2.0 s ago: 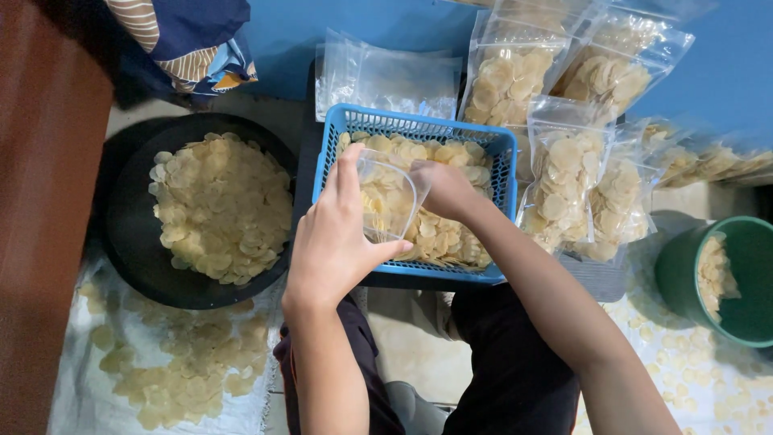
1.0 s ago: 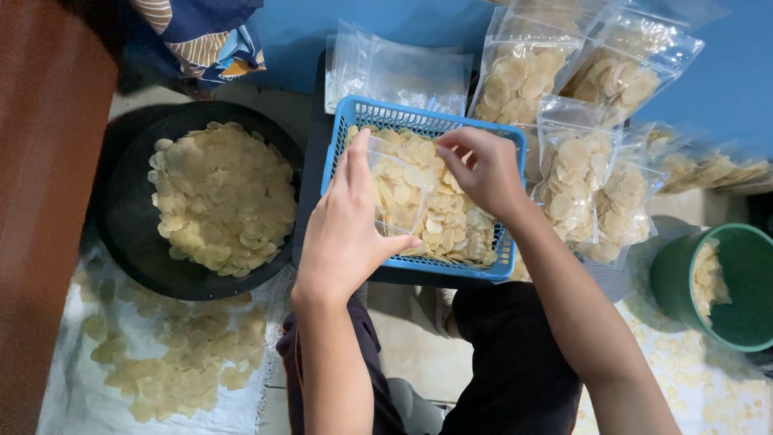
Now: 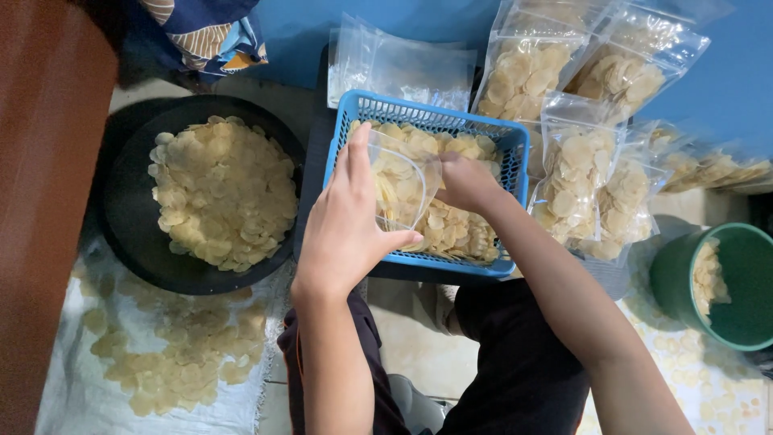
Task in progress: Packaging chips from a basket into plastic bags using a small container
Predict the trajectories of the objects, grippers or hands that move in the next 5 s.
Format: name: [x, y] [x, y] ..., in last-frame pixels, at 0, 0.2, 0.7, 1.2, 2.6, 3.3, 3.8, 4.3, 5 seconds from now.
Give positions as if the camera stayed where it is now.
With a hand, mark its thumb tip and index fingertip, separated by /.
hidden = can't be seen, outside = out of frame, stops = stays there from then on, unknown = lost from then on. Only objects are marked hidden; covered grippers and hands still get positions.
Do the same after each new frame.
right hand: [435, 193]/[430, 163] [439, 180]/[436, 175] [498, 140]/[514, 114] [450, 142]/[447, 135] [447, 181]/[451, 173] [473, 146]/[476, 135] [414, 216]/[423, 214] [435, 199]/[437, 187] [432, 181]/[432, 175]

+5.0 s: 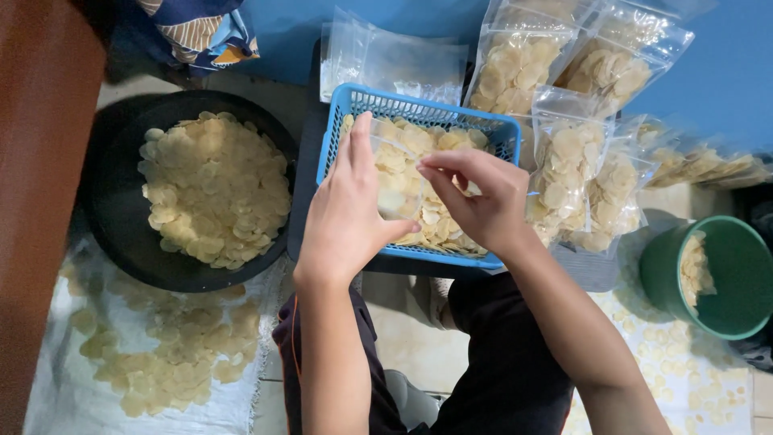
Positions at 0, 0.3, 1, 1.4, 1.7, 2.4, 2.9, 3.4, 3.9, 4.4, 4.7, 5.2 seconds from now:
right hand: [426, 171]/[427, 164] [448, 141]/[449, 142] [414, 219]/[416, 209] [413, 208]/[416, 201] [438, 162]/[441, 162] [441, 149]/[438, 151] [395, 232]/[398, 212] [397, 219]/[396, 203] [431, 194]/[427, 190] [434, 161]/[438, 133] [447, 140]/[442, 135] [409, 203]/[415, 195]

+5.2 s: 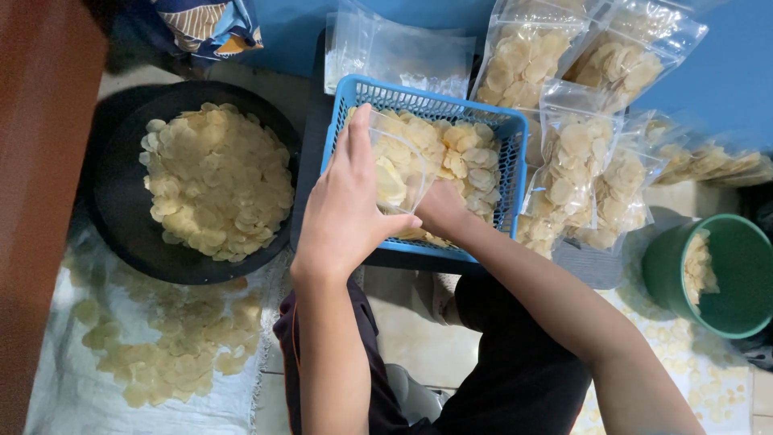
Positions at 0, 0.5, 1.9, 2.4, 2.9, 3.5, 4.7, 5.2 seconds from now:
right hand: [412, 201]/[417, 192] [436, 183]/[446, 182] [419, 196]/[421, 172] [421, 206]/[423, 191] [422, 211]/[421, 197] [454, 134]/[459, 109] [413, 205]/[420, 192] [408, 198]/[418, 193]

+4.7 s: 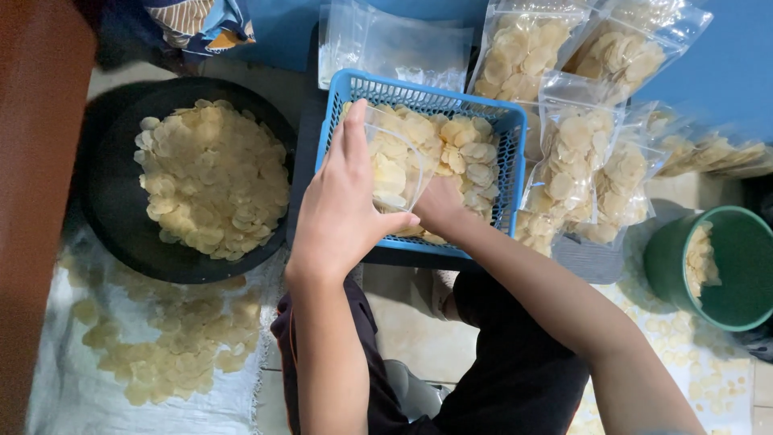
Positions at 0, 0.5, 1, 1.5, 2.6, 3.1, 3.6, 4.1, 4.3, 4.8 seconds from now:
right hand: [411, 203]/[418, 189] [406, 195]/[416, 191] [401, 226]/[397, 208] [419, 196]/[419, 194] [416, 229]/[420, 221] [421, 200]/[421, 189] [417, 227]/[420, 216] [405, 223]/[411, 212] [411, 212]/[410, 201] [423, 161]/[432, 138]

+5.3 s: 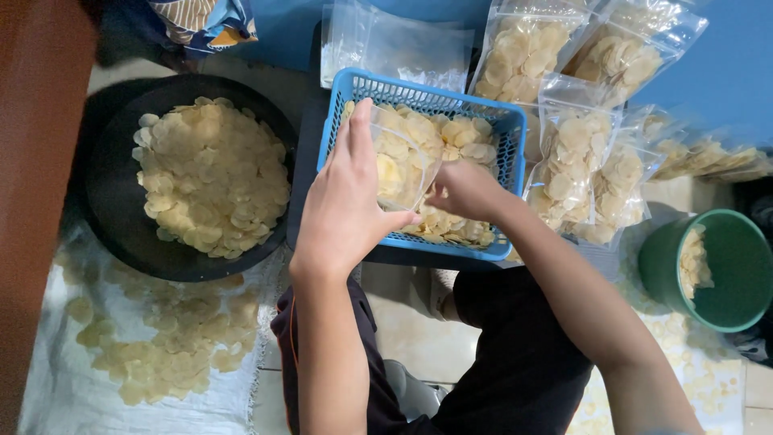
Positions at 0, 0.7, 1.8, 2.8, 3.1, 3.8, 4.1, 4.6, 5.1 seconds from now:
right hand: [436, 204]/[432, 195] [413, 177]/[395, 165] [425, 180]/[423, 166] [467, 137]/[464, 128] [457, 144]/[455, 138] [479, 131]/[477, 124] [492, 133]/[488, 124] [472, 154]/[455, 145] [478, 142]/[472, 132]

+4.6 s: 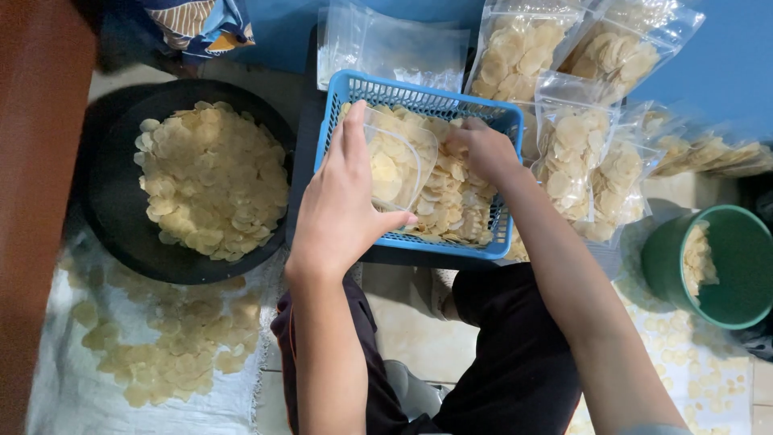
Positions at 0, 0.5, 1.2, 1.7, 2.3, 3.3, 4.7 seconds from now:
right hand: [471, 155]/[455, 146] [478, 143]/[472, 132] [479, 146]/[474, 142] [427, 140]/[427, 94] [462, 148]/[464, 132] [454, 122]/[458, 119] [475, 160]/[474, 152]

